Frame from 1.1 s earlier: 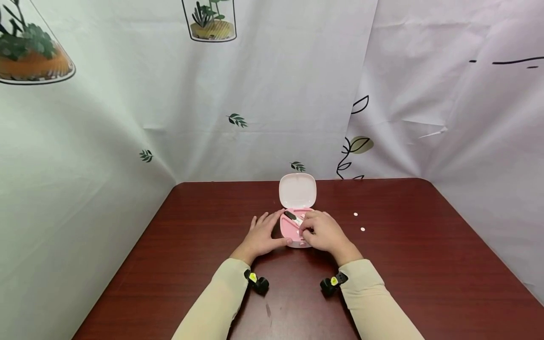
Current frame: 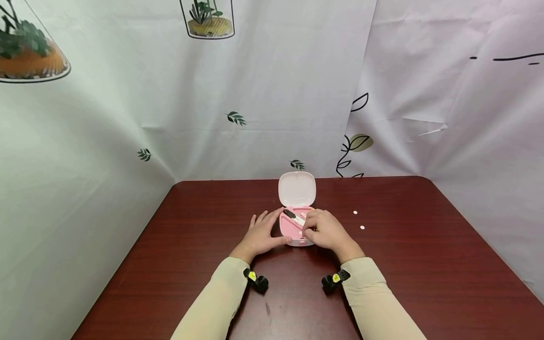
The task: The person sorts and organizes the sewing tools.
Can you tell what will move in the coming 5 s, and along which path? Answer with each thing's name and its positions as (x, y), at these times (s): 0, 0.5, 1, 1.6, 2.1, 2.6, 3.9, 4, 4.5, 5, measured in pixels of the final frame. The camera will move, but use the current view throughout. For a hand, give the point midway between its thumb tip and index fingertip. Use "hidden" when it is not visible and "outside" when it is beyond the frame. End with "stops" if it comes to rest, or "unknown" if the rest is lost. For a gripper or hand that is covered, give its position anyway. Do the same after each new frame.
small pale pink button: (355, 212) (355, 212) (355, 212) (355, 211) (355, 210) (332, 205) hidden hidden hidden hidden
right hand: (303, 235) (327, 211) (352, 208) (355, 214) (354, 212) (331, 207) (291, 237) (291, 237) (295, 234) (298, 234)

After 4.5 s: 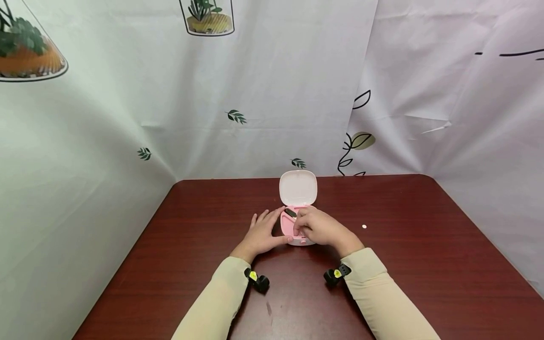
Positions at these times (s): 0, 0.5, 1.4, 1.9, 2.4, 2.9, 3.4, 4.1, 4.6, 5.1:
small white button: (364, 227) (364, 227) (364, 227) (364, 227) (364, 227) (364, 225) (364, 224) (321, 212) (300, 224) hidden
right hand: (296, 233) (299, 233) (298, 231) (319, 208) (360, 216) (361, 226) (362, 226) (319, 214) (298, 227) (292, 235)

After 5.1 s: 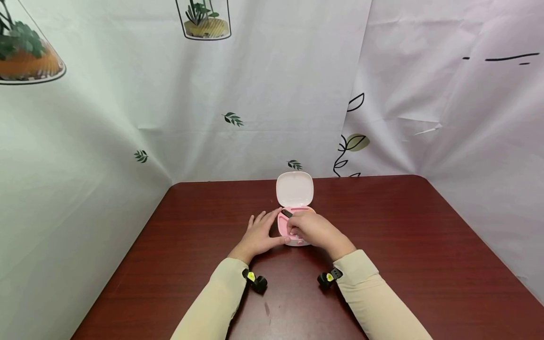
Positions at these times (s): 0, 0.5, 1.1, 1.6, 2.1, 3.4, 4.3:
right hand: (289, 236) (290, 234) (293, 234) (294, 233) (294, 227) (311, 212) (313, 214)

